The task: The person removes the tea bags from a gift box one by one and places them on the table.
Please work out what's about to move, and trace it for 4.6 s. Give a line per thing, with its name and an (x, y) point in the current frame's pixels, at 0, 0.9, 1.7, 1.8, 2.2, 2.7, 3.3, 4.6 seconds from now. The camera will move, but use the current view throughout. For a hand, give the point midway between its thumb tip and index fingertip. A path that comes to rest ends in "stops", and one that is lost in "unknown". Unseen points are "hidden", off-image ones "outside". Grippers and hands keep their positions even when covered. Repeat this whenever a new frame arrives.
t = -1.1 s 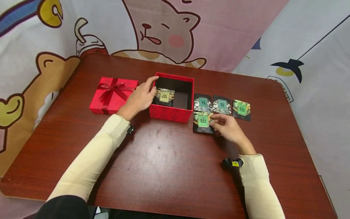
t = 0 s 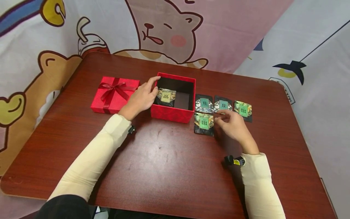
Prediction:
right hand: (220, 116) (214, 100) (201, 93) (200, 92) (193, 90) (184, 88) (176, 87) (170, 91)

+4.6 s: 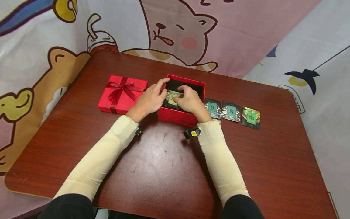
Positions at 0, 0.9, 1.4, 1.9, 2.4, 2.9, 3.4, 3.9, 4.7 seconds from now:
yellow-label tea bag: (173, 100) (173, 98) (173, 99) (174, 99) (173, 97) (174, 96) (176, 96) (179, 96) (188, 97)
right hand: (179, 93) (178, 96) (180, 94) (182, 92) (180, 95) (182, 93) (183, 93) (188, 93) (198, 95)

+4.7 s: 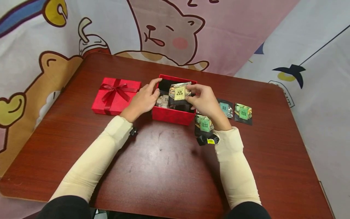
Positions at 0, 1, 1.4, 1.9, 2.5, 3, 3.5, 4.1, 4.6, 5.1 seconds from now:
yellow-label tea bag: (180, 96) (204, 100) (211, 105) (223, 110) (229, 118) (229, 123) (227, 126) stops
right hand: (189, 93) (214, 98) (222, 104) (233, 109) (239, 118) (239, 122) (238, 125) (239, 126) (242, 124) (232, 105)

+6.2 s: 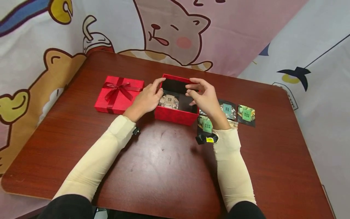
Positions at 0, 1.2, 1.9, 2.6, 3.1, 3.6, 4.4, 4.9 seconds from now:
right hand: (193, 84) (179, 88) (180, 93) (182, 93) (183, 90) (182, 90) (179, 90) (176, 93)

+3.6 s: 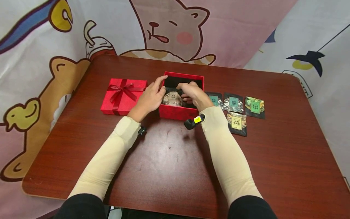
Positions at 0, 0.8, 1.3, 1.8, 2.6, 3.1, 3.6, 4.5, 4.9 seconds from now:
pinkish-beige tea bag: (173, 97) (173, 98) (172, 98) (171, 98) (172, 96) (175, 91) (184, 89) (218, 96) (233, 100)
right hand: (185, 87) (182, 87) (179, 90) (176, 96) (178, 94) (182, 89) (194, 88) (228, 94) (243, 99)

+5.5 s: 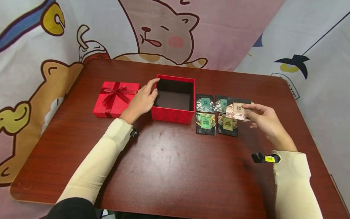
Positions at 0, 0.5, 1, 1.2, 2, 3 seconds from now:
pinkish-beige tea bag: (238, 109) (247, 119) (251, 126) (252, 129) (250, 130) (245, 130)
right hand: (248, 109) (257, 119) (262, 125) (262, 128) (261, 128) (250, 114)

